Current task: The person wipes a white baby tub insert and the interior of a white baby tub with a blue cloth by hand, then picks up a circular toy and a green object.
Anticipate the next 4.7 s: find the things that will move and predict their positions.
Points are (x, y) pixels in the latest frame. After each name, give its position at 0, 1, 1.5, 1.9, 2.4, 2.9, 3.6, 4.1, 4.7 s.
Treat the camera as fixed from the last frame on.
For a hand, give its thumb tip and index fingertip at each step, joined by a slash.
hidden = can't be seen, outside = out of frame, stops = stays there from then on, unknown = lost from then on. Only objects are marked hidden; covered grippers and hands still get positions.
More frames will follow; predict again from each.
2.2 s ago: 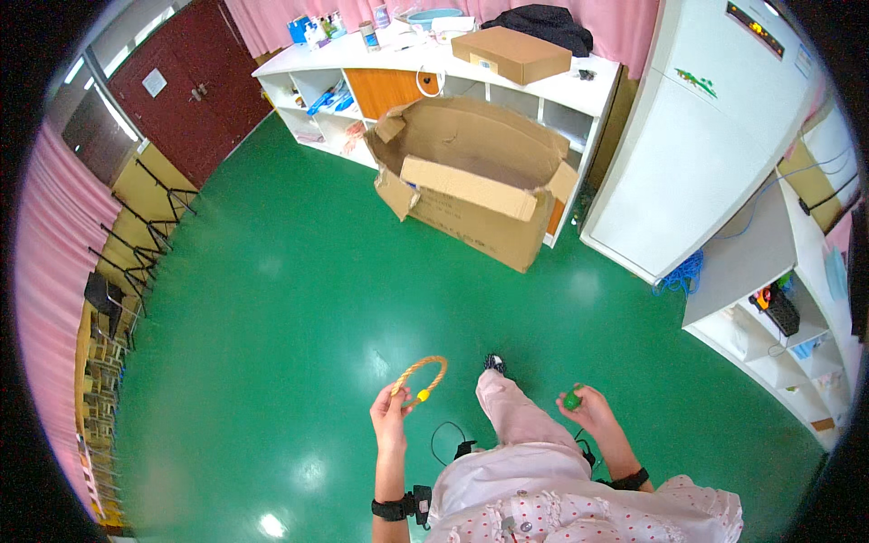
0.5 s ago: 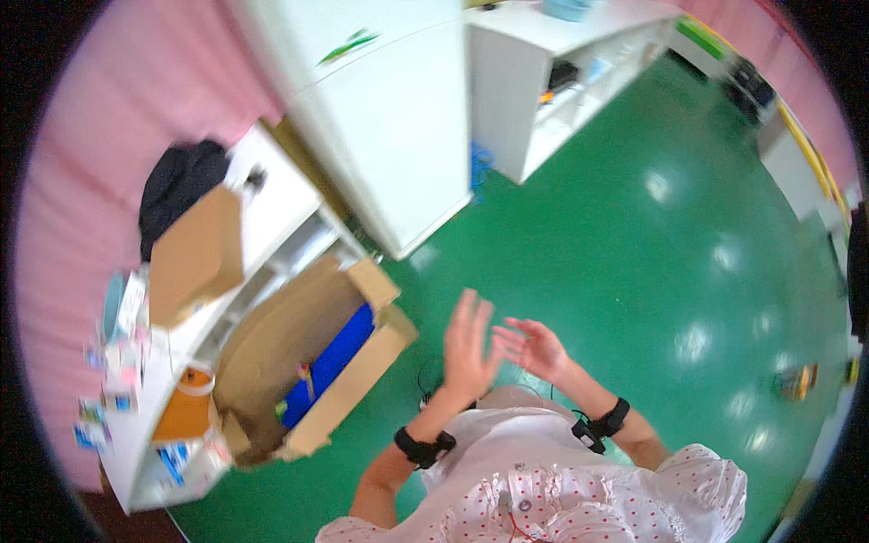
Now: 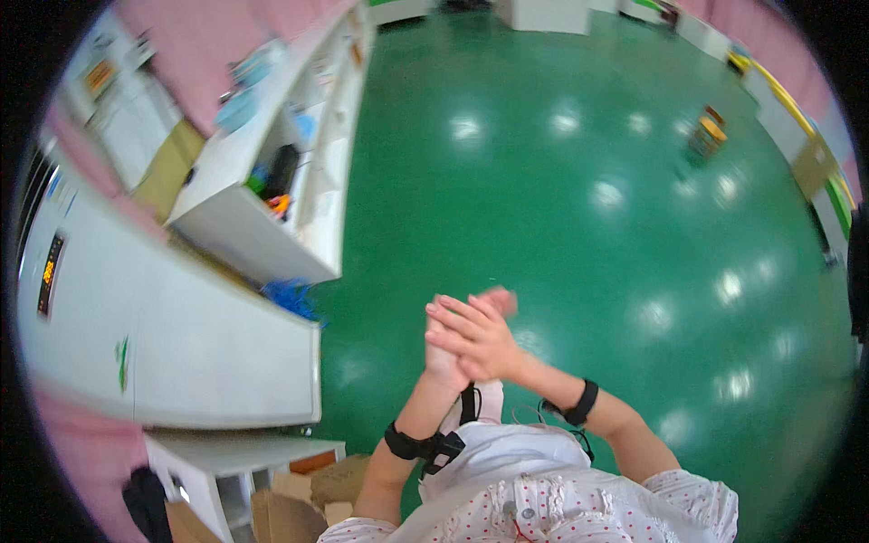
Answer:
left hand: (426, 291)/(476, 276) (606, 67)/(623, 73) (615, 49)/(631, 56) (629, 42)/(642, 50) (612, 28)/(618, 34) (663, 34)/(667, 40) (656, 28)/(657, 31) (669, 28)/(669, 30) (673, 23)/(673, 24)

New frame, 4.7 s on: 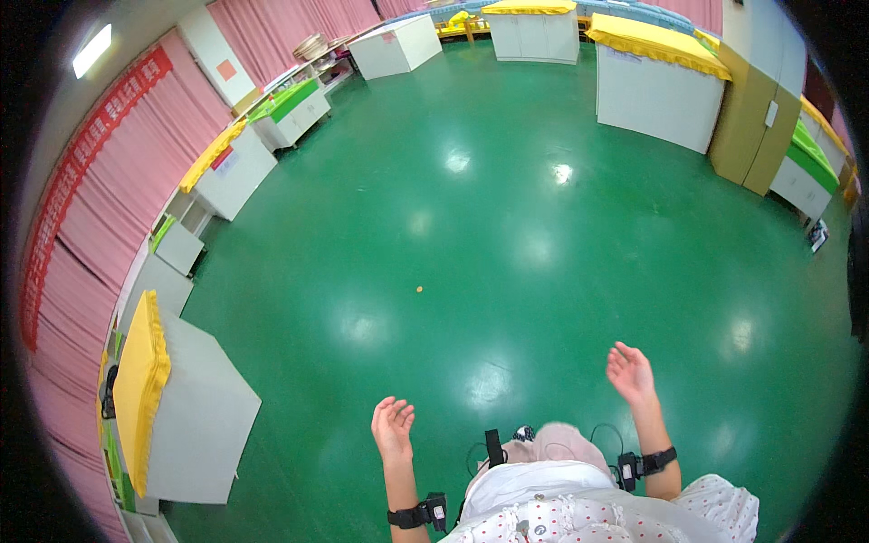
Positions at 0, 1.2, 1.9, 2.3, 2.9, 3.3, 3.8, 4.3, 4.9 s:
left hand: (388, 399)/(392, 393) (329, 52)/(332, 41) (337, 42)/(338, 40) (338, 39)/(339, 40) (331, 71)/(330, 75) (325, 67)/(324, 69) (322, 62)/(321, 64) (313, 63)/(313, 64) (314, 59)/(314, 60)
right hand: (637, 349)/(627, 345) (474, 110)/(472, 116) (396, 78)/(394, 80) (409, 68)/(407, 71) (372, 57)/(370, 59) (375, 53)/(374, 55) (354, 53)/(353, 54) (346, 51)/(344, 52) (348, 48)/(347, 49)

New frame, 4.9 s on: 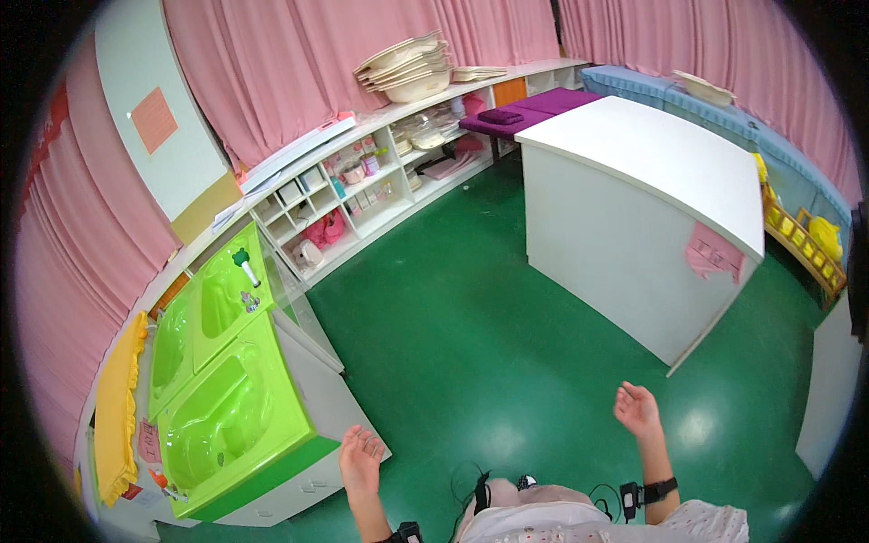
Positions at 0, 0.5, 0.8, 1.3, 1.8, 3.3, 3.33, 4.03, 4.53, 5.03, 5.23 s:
white baby bathtub: (399, 50) (399, 50) (399, 50) (399, 50) (399, 50) (391, 40) (391, 39) (389, 37) (374, 28) (426, 40) (446, 46)
white baby bathtub: (403, 60) (403, 60) (403, 60) (403, 60) (403, 60) (398, 50) (398, 50) (396, 49) (399, 39) (429, 36) (451, 42)
left hand: (351, 440)/(355, 428) (334, 273)/(338, 269) (384, 187)/(387, 186) (358, 172)/(361, 174) (388, 119)/(392, 121) (355, 57)/(357, 57) (355, 57)/(357, 57) (355, 51)/(356, 50) (360, 39)/(357, 38) (396, 33)/(393, 31) (419, 33)/(417, 31)
right hand: (625, 380)/(615, 378) (523, 223)/(517, 226) (527, 196)/(522, 198) (460, 142)/(457, 145) (479, 117)/(477, 119) (429, 25)/(433, 25) (429, 24)/(432, 25) (434, 22)/(435, 22) (443, 4)/(443, 5) (470, 6)/(470, 6) (493, 14)/(494, 13)

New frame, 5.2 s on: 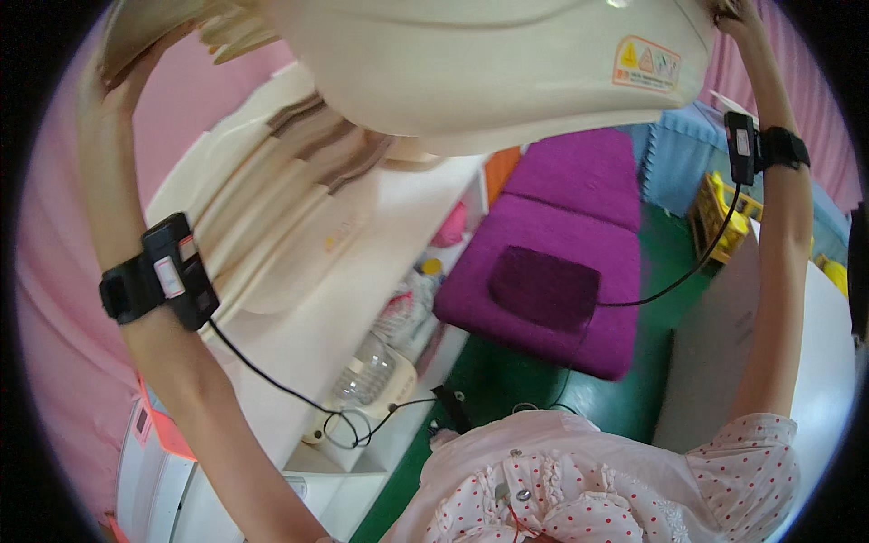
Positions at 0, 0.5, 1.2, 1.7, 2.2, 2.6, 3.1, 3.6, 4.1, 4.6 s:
white baby bathtub: (368, 66) (616, 167) (651, 124) (620, 172) (615, 188) (602, 198) (600, 187) (582, 183) (587, 170) (584, 169)
white baby bathtub: (468, 65) (625, 233) (648, 169) hidden hidden hidden hidden hidden hidden hidden
left hand: (150, 43)/(158, 22) (478, 155)/(482, 158) (520, 134)/(518, 136) (556, 270)/(547, 267) (560, 265)/(551, 269) (559, 274)/(551, 279) (552, 290)/(549, 304) (606, 310)/(601, 325) (635, 270)/(645, 290) (628, 280)/(636, 295)
right hand: outside (746, 210)/(748, 211) (715, 160)/(716, 161) (649, 196)/(649, 198) (666, 231)/(658, 231) (679, 230)/(674, 236) (658, 185)/(653, 194) (610, 147)/(618, 156) (597, 151)/(599, 146) (599, 143)/(598, 139)

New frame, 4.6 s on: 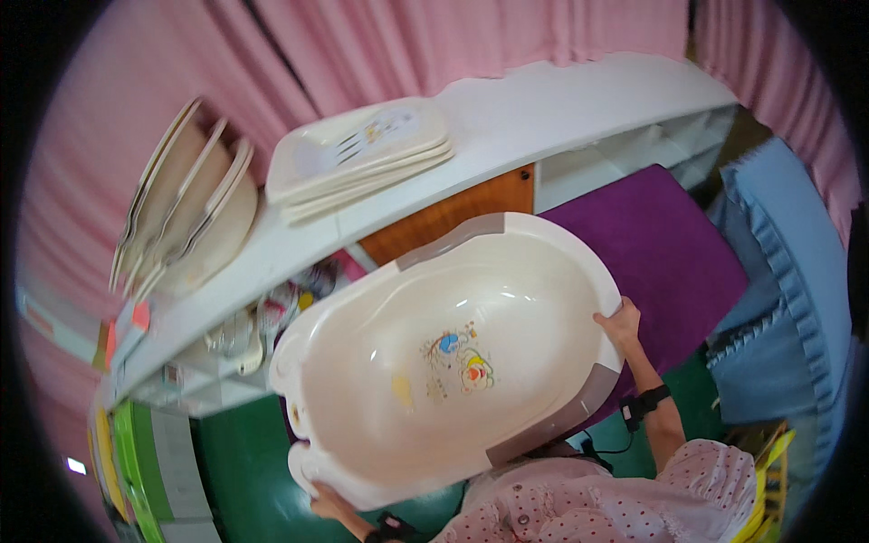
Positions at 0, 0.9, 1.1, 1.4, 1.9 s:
white baby bathtub: (448, 360) (592, 291) (657, 289) (693, 323) (685, 268)
left hand: (314, 487)/(324, 498) (340, 450)/(320, 450) (498, 347)/(463, 354) (613, 257)/(591, 256) (570, 181)/(545, 175)
right hand: (596, 313)/(615, 299) (749, 321)/(752, 317) (761, 382)/(763, 383) (739, 449)/(739, 453) (728, 396)/(731, 406)

